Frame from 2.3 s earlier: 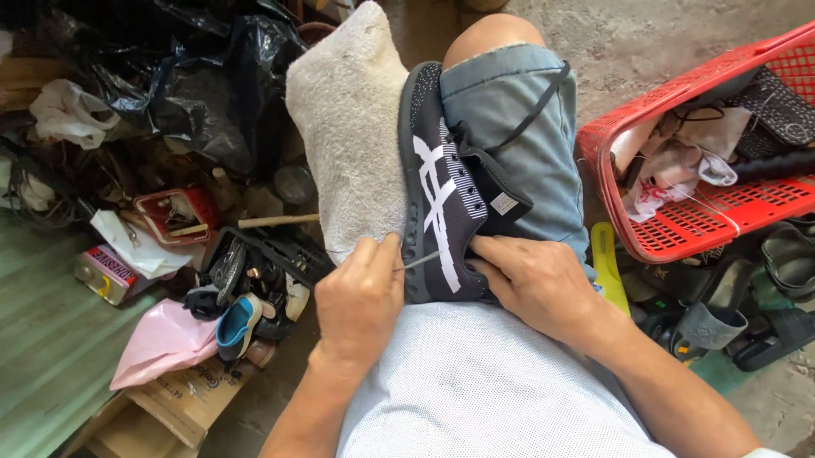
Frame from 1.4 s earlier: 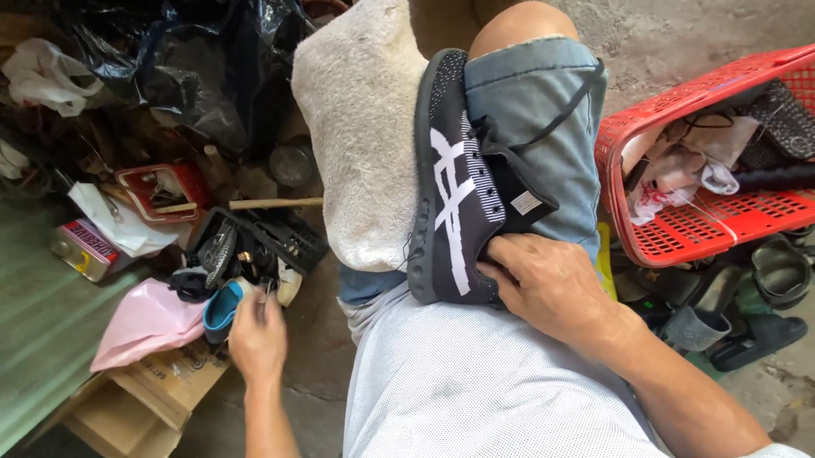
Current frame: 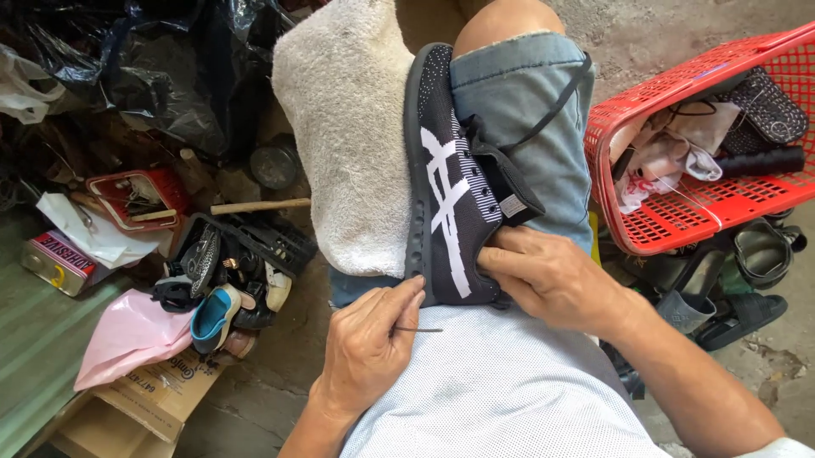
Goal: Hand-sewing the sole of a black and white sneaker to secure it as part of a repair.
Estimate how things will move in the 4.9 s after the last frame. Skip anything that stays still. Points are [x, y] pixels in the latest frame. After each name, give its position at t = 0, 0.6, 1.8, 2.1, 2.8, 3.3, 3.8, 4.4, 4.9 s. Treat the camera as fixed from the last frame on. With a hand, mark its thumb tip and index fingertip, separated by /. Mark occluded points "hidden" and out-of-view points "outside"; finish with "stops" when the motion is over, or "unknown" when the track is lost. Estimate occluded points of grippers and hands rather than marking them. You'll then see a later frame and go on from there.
black and white sneaker: [456, 182] [456, 182] [449, 106] [448, 105] [455, 96] [450, 101] [449, 99] [423, 103] [429, 109]
metal sewing awl: [405, 329] [413, 326] [387, 255] [381, 236] [390, 212] [397, 209] [374, 216] [341, 223] [372, 209]
left hand: [420, 298]/[421, 279] [427, 293]/[429, 279] [317, 301]/[314, 269] [362, 274]/[369, 240] [364, 256]/[385, 213] [377, 245]/[406, 200] [366, 231]/[405, 197] [327, 235]/[368, 207] [352, 226]/[366, 211]
right hand: [494, 268]/[485, 267] [525, 300]/[497, 277] [426, 247]/[484, 247] [419, 236]/[446, 241] [423, 222]/[456, 225] [427, 216]/[457, 222] [457, 229]/[461, 207] [504, 209]/[506, 206] [457, 205]/[443, 198]

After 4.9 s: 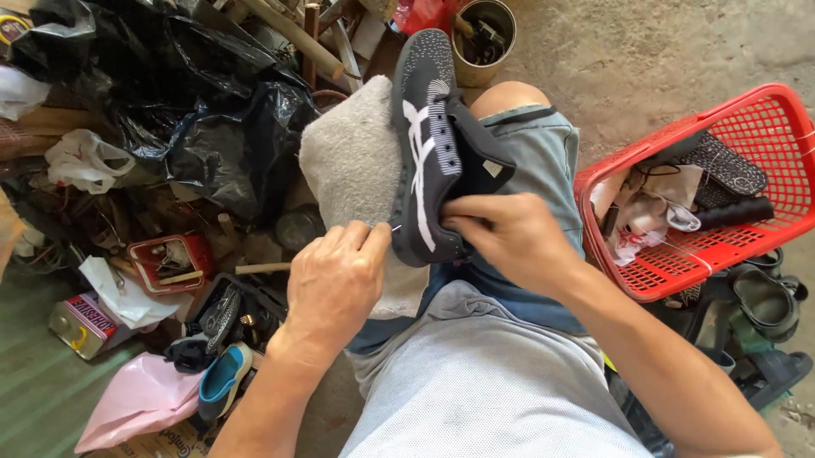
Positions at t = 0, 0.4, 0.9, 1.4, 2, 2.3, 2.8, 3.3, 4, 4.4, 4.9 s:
black and white sneaker: [433, 153] [439, 151] [446, 159] [444, 163] [444, 162] [450, 165] [459, 162] [451, 161] [452, 157] [470, 150] [458, 156]
metal sewing awl: [388, 232] [394, 231] [407, 242] [400, 252] [395, 261] [403, 256] [416, 246] [431, 235] [395, 261] [374, 275] [296, 340]
black sewing thread: hidden hidden hidden hidden hidden hidden [390, 244] [385, 243] [379, 241] [409, 222] [386, 270]
left hand: [372, 245]/[383, 234] [372, 245]/[385, 237] [408, 246]/[391, 256] [406, 259]/[374, 273] [417, 267]/[363, 272] [331, 327]/[275, 350] [399, 282]/[376, 301] [443, 232]/[442, 220] [374, 267]/[373, 290] [378, 252]/[388, 234] [265, 358]/[272, 364]
right hand: [459, 223]/[447, 218] [442, 225]/[436, 222] [490, 241]/[461, 237] [483, 250]/[465, 252] [479, 248]/[461, 242] [486, 242]/[483, 243] [598, 196]/[607, 180] [468, 283]/[490, 228] [435, 264]/[473, 255] [451, 258]/[493, 240] [459, 251]/[485, 219]

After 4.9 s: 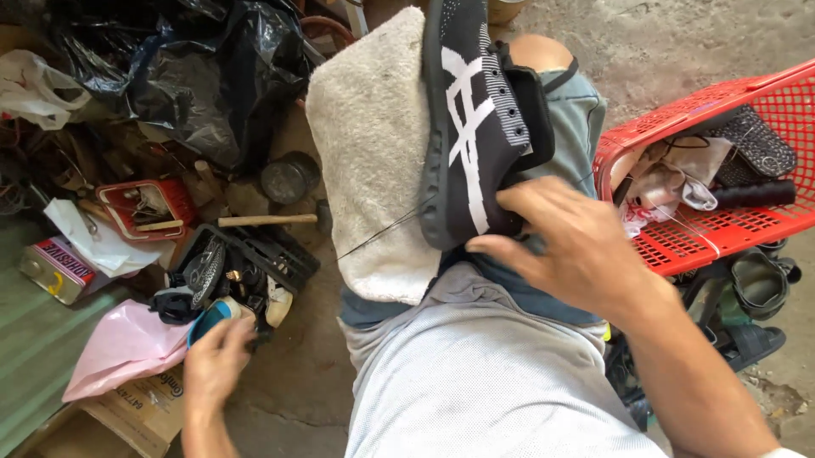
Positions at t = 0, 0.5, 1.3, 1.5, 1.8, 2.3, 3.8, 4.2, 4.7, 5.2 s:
black and white sneaker: [474, 121] [473, 129] [474, 131] [473, 124] [475, 127] [468, 136] [470, 128] [468, 121] [442, 132] [438, 136]
metal sewing awl: [283, 312] [245, 331] [433, 286] [437, 286] [386, 264] [401, 249] [406, 234] [391, 236] [355, 252] [352, 251]
black sewing thread: [379, 233] [376, 248] [443, 246] [443, 243] [421, 234] [382, 217] [382, 217] [382, 217] [365, 222] [368, 238]
left hand: [250, 327]/[258, 331] [250, 331]/[241, 347] [442, 248]/[447, 235] [445, 246]/[448, 240] [409, 259]/[402, 230] [383, 289]/[393, 260] [383, 271]/[411, 230] [399, 244]/[426, 208] [357, 259]/[393, 230] [353, 260]/[381, 234]
right hand: [472, 246]/[506, 211] [685, 167]/[717, 200] [680, 127]/[671, 151] [670, 137]/[665, 162] [547, 241]/[547, 195] [438, 252]/[464, 253] [438, 238]/[459, 247] [440, 230]/[446, 228] [708, 186]/[745, 159] [552, 313]/[543, 314]

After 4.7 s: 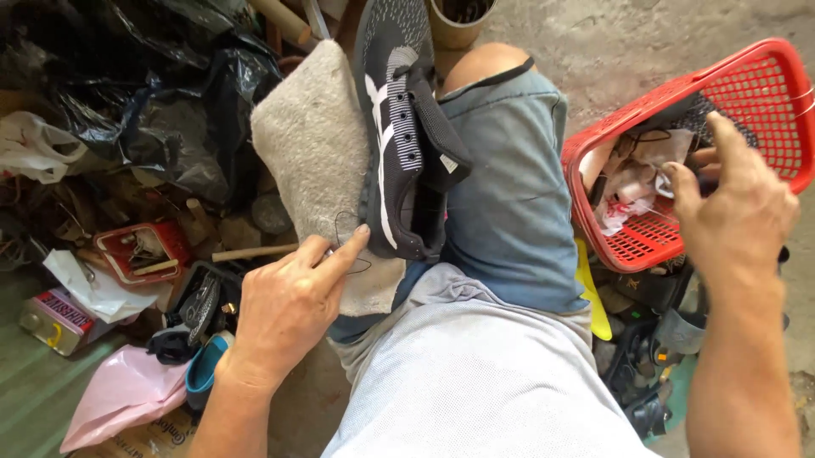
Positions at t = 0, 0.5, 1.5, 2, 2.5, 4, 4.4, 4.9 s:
black and white sneaker: [401, 134] [397, 137] [416, 141] [419, 149] [421, 148] [434, 153] [422, 147] [412, 137]
metal sewing awl: [331, 253] [328, 252] [366, 226] [364, 248] [348, 256] hidden hidden hidden
black sewing thread: [346, 232] [341, 237] [356, 207] [359, 224] [344, 230] [385, 239] [379, 252] [370, 269]
left hand: [334, 261]/[365, 228] [331, 262]/[354, 233] [352, 235]/[353, 238] [381, 255]/[338, 264] [376, 264]/[317, 279] [378, 268]/[371, 251] [383, 272]/[388, 273] [370, 350]/[340, 394]
right hand: [656, 160]/[683, 130] [510, 281]/[502, 283] [416, 227]/[415, 222] [457, 233]/[426, 227] [441, 234]/[422, 234] [543, 200]/[550, 173] [417, 275]/[428, 236] [399, 267]/[431, 232]

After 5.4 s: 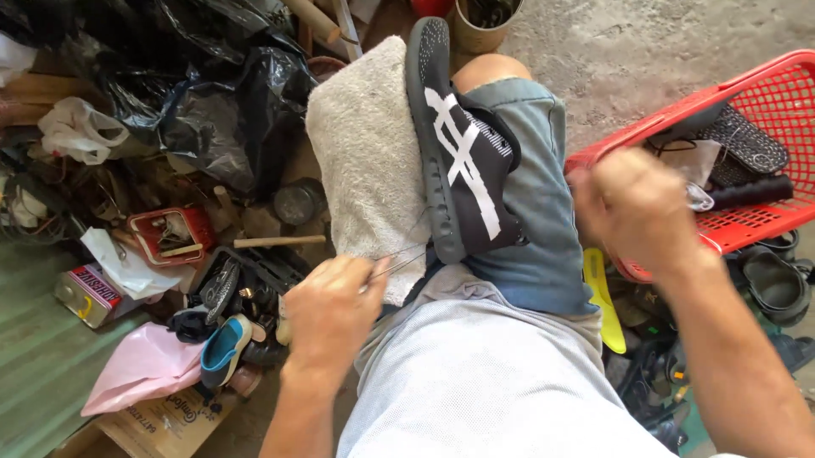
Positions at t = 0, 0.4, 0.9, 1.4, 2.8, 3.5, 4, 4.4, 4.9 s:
black and white sneaker: [461, 150] [452, 150] [438, 137] [443, 131] [457, 113] [449, 126] [442, 118] stops
metal sewing awl: [386, 270] [419, 231] [309, 301] [248, 341] [411, 254] [393, 233] [380, 218] [383, 215] [384, 212]
black sewing thread: [407, 252] [409, 204] [403, 209] [401, 211] [451, 242] [378, 211] stops
left hand: [389, 262]/[370, 286] [407, 226]/[410, 202] [311, 364]/[307, 361] [254, 343]/[241, 343] [435, 228]/[449, 205] [384, 256]/[377, 226] [361, 259]/[370, 228] [359, 258]/[374, 222] [358, 260]/[375, 218]
right hand: [574, 176]/[600, 201] [592, 168]/[610, 154] [430, 245]/[466, 232] [479, 231]/[460, 176] [663, 85]/[661, 96] [441, 237]/[462, 210] [424, 213]/[447, 222] [424, 214]/[445, 217] [425, 210]/[452, 219]

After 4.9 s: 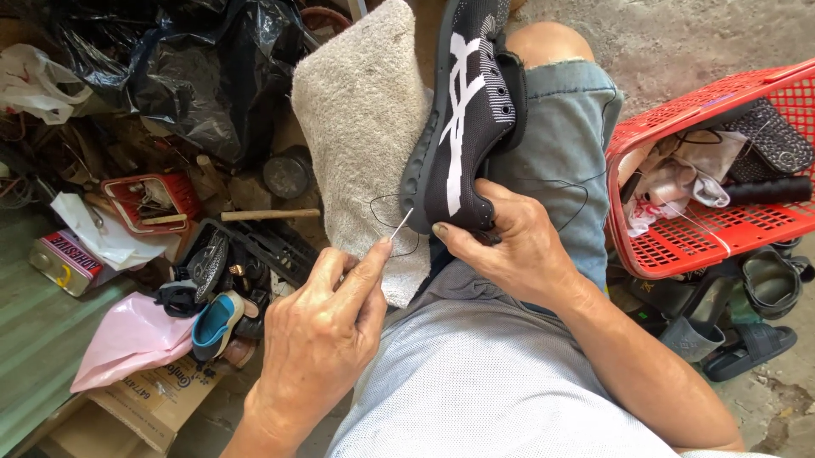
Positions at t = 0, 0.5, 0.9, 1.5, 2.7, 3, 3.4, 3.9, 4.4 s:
black and white sneaker: [467, 112] [468, 109] [468, 110] [474, 104] [438, 138] [440, 139] [446, 141] [451, 139] [439, 145]
metal sewing awl: [396, 230] [399, 226] [403, 220] [401, 221] [353, 244] [360, 237] [370, 231] [375, 228] [386, 241]
black sewing thread: [383, 219] [383, 219] [383, 219] [383, 219] [366, 279] [370, 284] [373, 241] [380, 233] [392, 256]
left hand: [366, 282]/[387, 239] [365, 275]/[390, 236] [380, 266]/[404, 219] [416, 233]/[432, 194] [340, 262]/[350, 238] [344, 253]/[355, 232] [349, 249]/[362, 227] [355, 244]/[371, 233] [391, 251]/[375, 249]
right hand: [441, 226]/[472, 238] [441, 223]/[472, 234] [434, 223]/[459, 232] [443, 212]/[455, 218] [514, 255]/[511, 248] [566, 317]/[555, 323] [459, 219]/[478, 222] [434, 213]/[436, 206] [470, 228]/[432, 219]

